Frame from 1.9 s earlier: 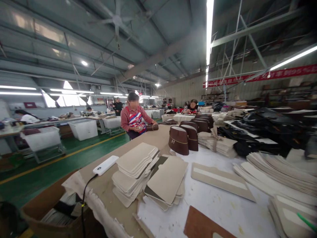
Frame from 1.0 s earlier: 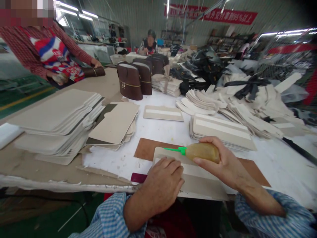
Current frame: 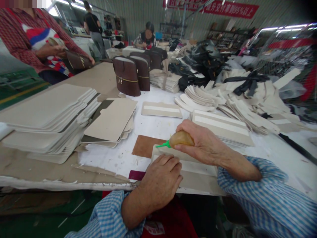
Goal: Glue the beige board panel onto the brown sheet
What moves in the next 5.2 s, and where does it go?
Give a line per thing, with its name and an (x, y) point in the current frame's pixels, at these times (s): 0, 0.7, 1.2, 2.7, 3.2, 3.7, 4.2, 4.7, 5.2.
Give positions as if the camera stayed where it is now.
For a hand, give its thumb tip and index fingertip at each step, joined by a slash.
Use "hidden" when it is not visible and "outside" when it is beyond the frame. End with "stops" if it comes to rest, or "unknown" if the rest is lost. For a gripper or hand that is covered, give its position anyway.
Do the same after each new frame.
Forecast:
glue bottle with green nozzle: (179, 139) (179, 137) (177, 137) (192, 137) (197, 138) (205, 140) (215, 142) (231, 146) (253, 154)
left hand: (184, 177)/(183, 168) (183, 176)/(182, 168) (183, 176)/(182, 169) (181, 175)/(182, 167) (180, 175)/(182, 167) (179, 174)/(182, 167) (180, 174)/(181, 167) (179, 174)/(182, 167) (178, 172)/(182, 166)
right hand: (176, 144)/(178, 137) (176, 142)/(178, 134) (175, 142)/(177, 134) (188, 143)/(190, 135) (193, 144)/(195, 136) (201, 144)/(203, 136) (209, 146)/(213, 141) (224, 149)/(228, 145) (246, 155)/(250, 151)

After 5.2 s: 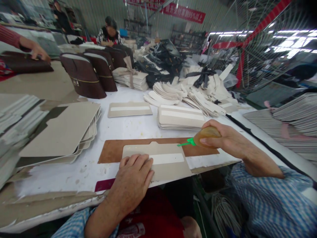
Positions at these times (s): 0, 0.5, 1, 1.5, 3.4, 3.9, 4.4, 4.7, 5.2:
glue bottle with green nozzle: (206, 136) (198, 136) (179, 137) (247, 129) (246, 133) stops
white strip: hidden hidden hidden hidden hidden (238, 74) (206, 130) (156, 156) (155, 153)
right hand: (199, 138)/(204, 135) (193, 139)/(197, 135) (172, 142)/(175, 133) (259, 127)/(246, 123) (188, 101)/(191, 102) (234, 74)/(233, 78) (198, 115)/(199, 118) (163, 160)/(164, 162) (177, 149)/(181, 148)

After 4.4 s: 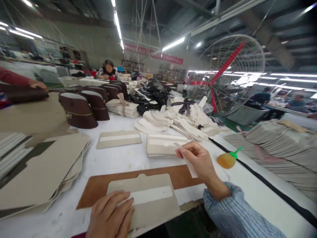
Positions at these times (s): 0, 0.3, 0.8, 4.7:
white strip: (188, 162) (142, 196) (144, 190) hidden
right hand: (180, 148)/(183, 150) (150, 201)/(150, 203) (165, 183)/(171, 180) (187, 154)/(187, 162)

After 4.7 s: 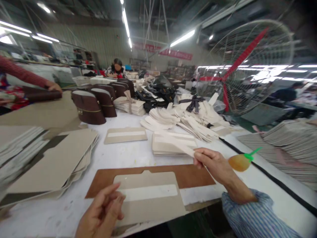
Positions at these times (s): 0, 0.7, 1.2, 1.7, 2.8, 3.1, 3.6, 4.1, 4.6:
white strip: (182, 147) (147, 187) (146, 180) (146, 178) stops
left hand: (120, 194)/(117, 180) (118, 190)/(119, 195) (118, 181)/(117, 185) (117, 183)/(118, 178) (120, 182)/(123, 181) (121, 180)/(122, 181) (120, 181)/(121, 182) (123, 185)/(125, 179) (143, 192)/(139, 183)
right hand: (194, 152)/(194, 160) (176, 183)/(177, 183) (173, 176)/(177, 179) (173, 176)/(177, 180) (173, 176)/(177, 180) (173, 175)/(176, 179) (174, 175)/(175, 181) (182, 172)/(181, 173) (161, 185)/(154, 180)

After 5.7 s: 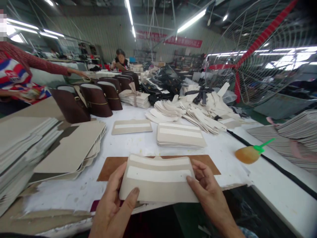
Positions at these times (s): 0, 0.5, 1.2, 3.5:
beige board panel: (158, 178) (180, 134) (171, 135) hidden
white strip: (159, 162) (180, 127) (170, 127) hidden
beige board panel: (132, 126) (132, 126) (126, 127) (151, 137)
left hand: (133, 185)/(127, 162) (153, 159)/(146, 143) (137, 163)/(130, 149) (149, 208)/(156, 201)
right hand: (189, 172)/(192, 161) (198, 132)/(201, 128) (138, 135)/(137, 136) (170, 137)/(171, 137)

